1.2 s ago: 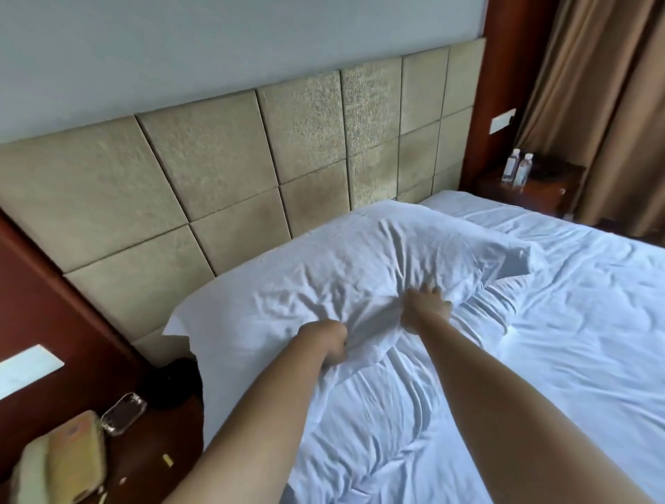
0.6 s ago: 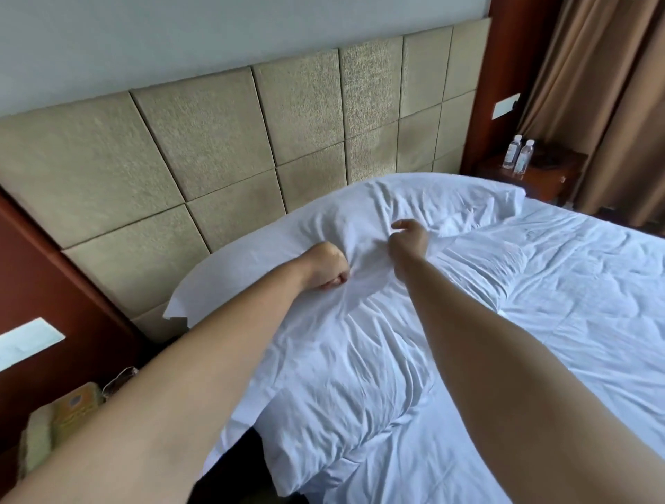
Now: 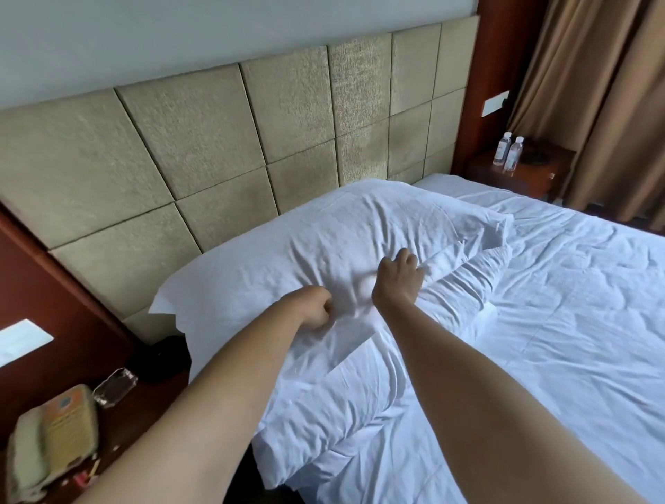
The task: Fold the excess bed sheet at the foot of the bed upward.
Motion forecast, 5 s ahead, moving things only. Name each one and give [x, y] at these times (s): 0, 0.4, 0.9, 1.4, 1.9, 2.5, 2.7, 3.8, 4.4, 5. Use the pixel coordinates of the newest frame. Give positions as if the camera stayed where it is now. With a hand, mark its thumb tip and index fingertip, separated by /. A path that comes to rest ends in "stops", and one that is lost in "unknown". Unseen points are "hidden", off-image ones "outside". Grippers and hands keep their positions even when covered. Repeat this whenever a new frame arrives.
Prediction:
white pillow: [332, 265] [310, 267] [291, 272] [307, 273] [313, 274] [318, 282] [322, 287] [291, 244] [290, 240] [266, 248]
left hand: [323, 314]/[324, 320] [281, 303]/[277, 275] [232, 258]/[242, 253] [262, 272]/[266, 263] [251, 265]/[244, 258] [287, 280]/[277, 267] [296, 285]/[285, 276] [250, 251]/[252, 248] [232, 227]/[234, 233] [251, 277]/[243, 261]
right hand: [388, 280]/[389, 263] [329, 267]/[326, 251] [268, 238]/[267, 226] [275, 270]/[285, 255] [272, 238]/[277, 232] [312, 272]/[307, 259] [319, 270]/[320, 263] [279, 225]/[282, 220] [269, 208]/[272, 203] [272, 266]/[278, 246]

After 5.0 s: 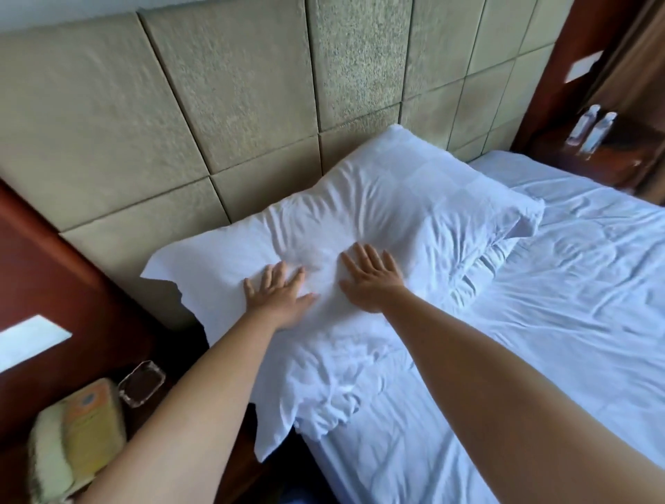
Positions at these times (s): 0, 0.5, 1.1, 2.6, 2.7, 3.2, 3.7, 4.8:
white pillow: [338, 255] [337, 247] [354, 228] [388, 203] [390, 204] [359, 228] [354, 247] [323, 265]
left hand: [314, 290]/[301, 264] [296, 319]/[311, 269] [356, 245]/[357, 245] [372, 173]/[373, 161] [380, 173]/[378, 161] [365, 228]/[367, 209] [322, 341]/[278, 309] [303, 418]/[289, 426]
right hand: [341, 276]/[345, 248] [352, 276]/[389, 272] [414, 227]/[427, 223] [422, 169]/[435, 153] [422, 171]/[437, 157] [373, 237]/[387, 215] [345, 338]/[375, 339] [330, 399]/[327, 402]

